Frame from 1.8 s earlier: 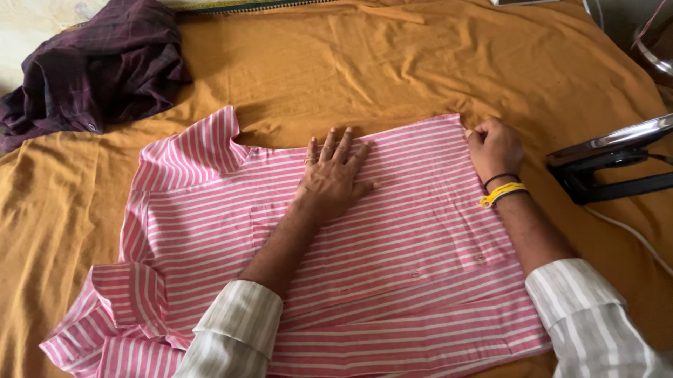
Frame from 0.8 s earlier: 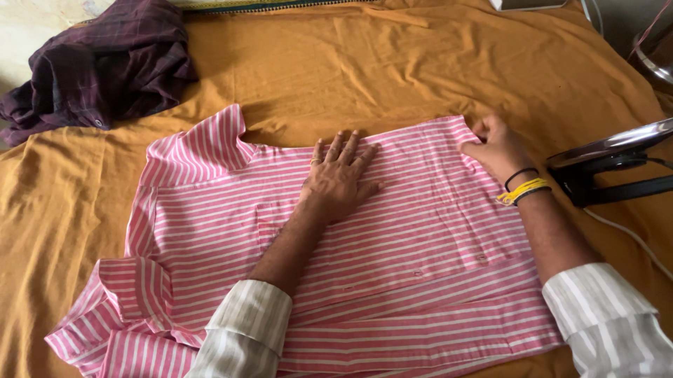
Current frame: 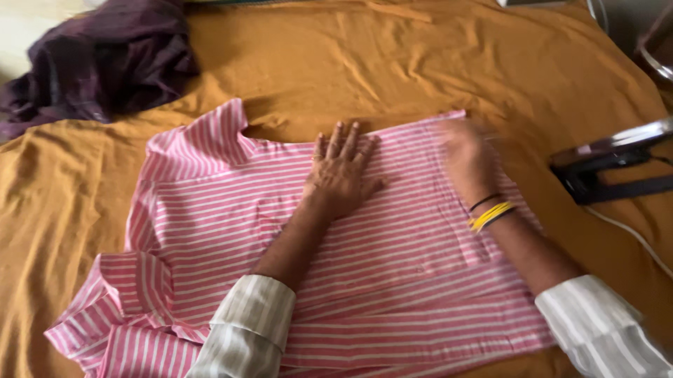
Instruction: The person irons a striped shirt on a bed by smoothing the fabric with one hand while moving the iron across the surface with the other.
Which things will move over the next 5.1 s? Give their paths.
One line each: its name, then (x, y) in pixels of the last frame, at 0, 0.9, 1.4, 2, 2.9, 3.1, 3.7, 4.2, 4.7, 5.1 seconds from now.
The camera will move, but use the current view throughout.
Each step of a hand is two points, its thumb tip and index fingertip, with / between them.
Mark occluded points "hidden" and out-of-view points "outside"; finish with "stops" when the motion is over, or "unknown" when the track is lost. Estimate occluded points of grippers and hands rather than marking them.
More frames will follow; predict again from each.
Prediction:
pink and white striped shirt: (316, 252) (316, 252) (316, 252) (316, 254) (319, 254) (320, 256) (313, 256) (375, 248) (325, 256) (322, 256)
left hand: (385, 180)/(372, 135) (400, 167)/(396, 133) (477, 179)/(471, 145) (488, 251)/(486, 207) (410, 274)/(431, 261) (412, 279)/(434, 265) (389, 273)/(412, 247) (261, 256)/(265, 227) (152, 247)/(109, 247) (111, 250)/(105, 244)
right hand: (446, 139)/(443, 127) (473, 190)/(502, 160) (520, 231)/(523, 213) (543, 291)/(545, 275) (543, 268)/(546, 263) (550, 258)/(557, 245) (447, 224)/(461, 178) (513, 220)/(527, 198) (444, 205)/(453, 174) (444, 207)/(450, 174)

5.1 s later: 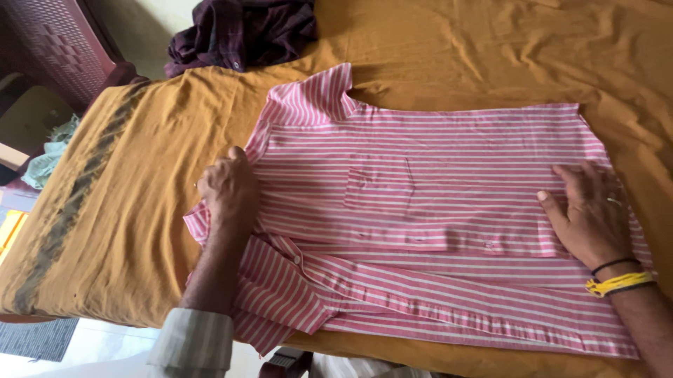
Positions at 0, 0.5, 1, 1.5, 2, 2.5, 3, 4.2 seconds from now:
left hand: (239, 167)/(235, 162) (250, 168)/(228, 153) (306, 112)/(267, 91) (278, 90)/(276, 89) (319, 126)/(328, 93) (383, 184)/(369, 139) (453, 217)/(461, 168) (484, 214)/(485, 160)
right hand: (542, 196)/(558, 164) (539, 197)/(554, 161) (368, 240)/(361, 229) (333, 250)/(316, 243) (343, 244)/(331, 237) (529, 152)/(551, 124) (544, 134)/(581, 107) (572, 116)/(585, 125)

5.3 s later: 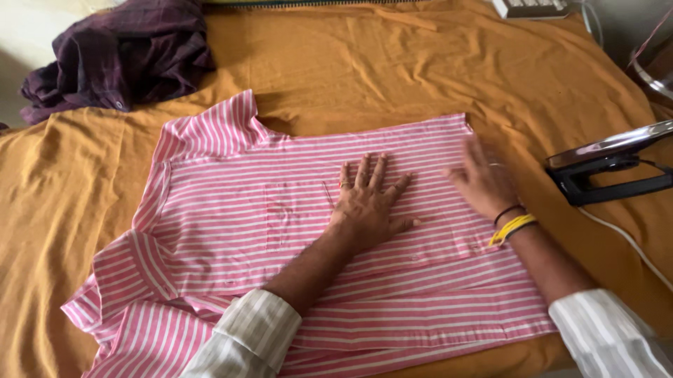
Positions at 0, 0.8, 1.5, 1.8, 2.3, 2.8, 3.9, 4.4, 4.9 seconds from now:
black and chrome electric iron: (613, 164) (613, 164) (614, 168) (549, 220) (440, 233) (505, 221) (466, 176) (453, 179) (439, 133)
left hand: (421, 224)/(412, 172) (424, 220)/(411, 167) (417, 207)/(407, 165) (381, 180)/(372, 145) (371, 210)/(357, 171) (385, 219)/(357, 169) (357, 177)/(335, 136) stops
right hand: (441, 174)/(455, 137) (579, 221)/(591, 220) (631, 181)/(636, 187) (569, 201)/(592, 171) (456, 247)/(462, 198) (524, 232)/(530, 193) (487, 183)/(489, 147) (480, 181)/(474, 151) (465, 127)/(463, 102)

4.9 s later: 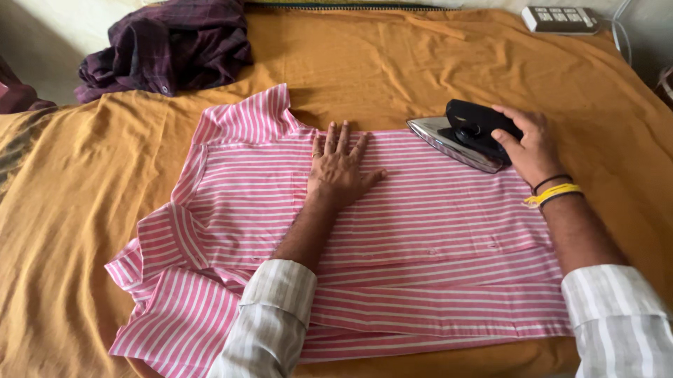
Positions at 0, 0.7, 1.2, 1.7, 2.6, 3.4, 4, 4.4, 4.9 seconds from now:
black and chrome electric iron: (470, 136) (442, 151) (440, 149) (440, 149) (440, 149) (447, 146) (370, 143) (352, 144) (339, 150)
left hand: (388, 173)/(366, 131) (390, 169)/(355, 126) (389, 169)/(358, 125) (388, 170)/(360, 125) (378, 164)/(352, 126) (349, 161)/(342, 126) (283, 150)/(296, 135) (277, 147)/(283, 130) (266, 125)/(276, 131)
right hand: (496, 133)/(496, 109) (471, 152)/(467, 120) (558, 264)/(546, 238) (598, 341)/(607, 344) (511, 214)/(511, 199) (464, 138)/(470, 125) (383, 132)/(386, 116) (365, 134)/(368, 119) (350, 139)/(351, 124)

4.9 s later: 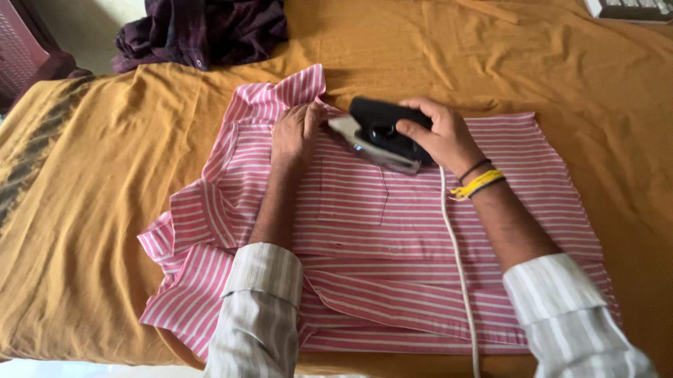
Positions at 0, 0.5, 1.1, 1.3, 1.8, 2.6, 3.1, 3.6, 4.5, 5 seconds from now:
black and chrome electric iron: (384, 135) (369, 145) (354, 179) (356, 193) (358, 188) (381, 199) (359, 203) (360, 198) (428, 204) (356, 248)
left hand: (312, 105)/(320, 111) (310, 86)/(325, 106) (316, 89)/(327, 110) (318, 92)/(329, 111) (320, 116)/(321, 112) (286, 164)/(284, 134) (266, 143)/(271, 136) (253, 141)/(270, 136) (283, 146)/(282, 143) (284, 146)/(284, 145)
right hand: (398, 125)/(400, 109) (383, 135)/(386, 117) (372, 172)/(370, 148) (377, 190)/(372, 162) (373, 183)/(373, 158) (402, 197)/(395, 169) (378, 201)/(367, 174) (376, 197)/(374, 168) (462, 202)/(453, 174) (373, 254)/(363, 219)

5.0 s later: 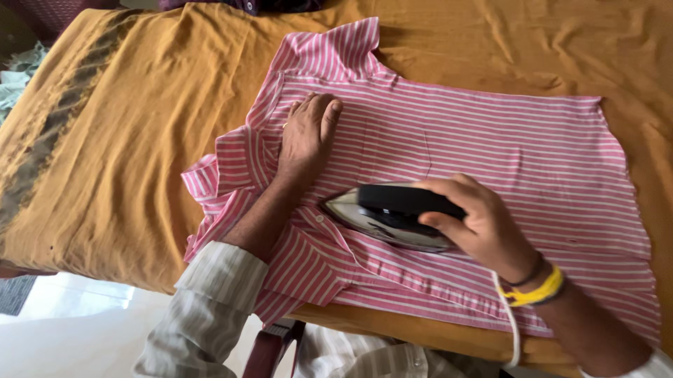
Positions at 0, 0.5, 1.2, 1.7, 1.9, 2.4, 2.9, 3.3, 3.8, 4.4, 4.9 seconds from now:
black and chrome electric iron: (397, 215) (422, 221) (405, 215) (455, 220) (416, 219) (497, 228) (492, 188) (564, 200) (598, 204) (660, 224) outside
left hand: (336, 102)/(334, 102) (332, 102)/(334, 103) (331, 100)/(333, 104) (358, 125)/(343, 105) (347, 124)/(342, 108) (353, 128)/(348, 108) (437, 207)/(427, 154) (440, 212)/(431, 157) (441, 214)/(432, 157) (542, 244)/(550, 190) (544, 243)/(546, 189)
right hand: (418, 222)/(413, 186) (447, 229)/(444, 193) (426, 222)/(419, 191) (486, 227)/(483, 193) (445, 226)/(444, 192) (532, 252)/(534, 200) (506, 205)/(513, 157) (575, 218)/(586, 171) (611, 217)/(634, 174) (671, 241)/outside outside

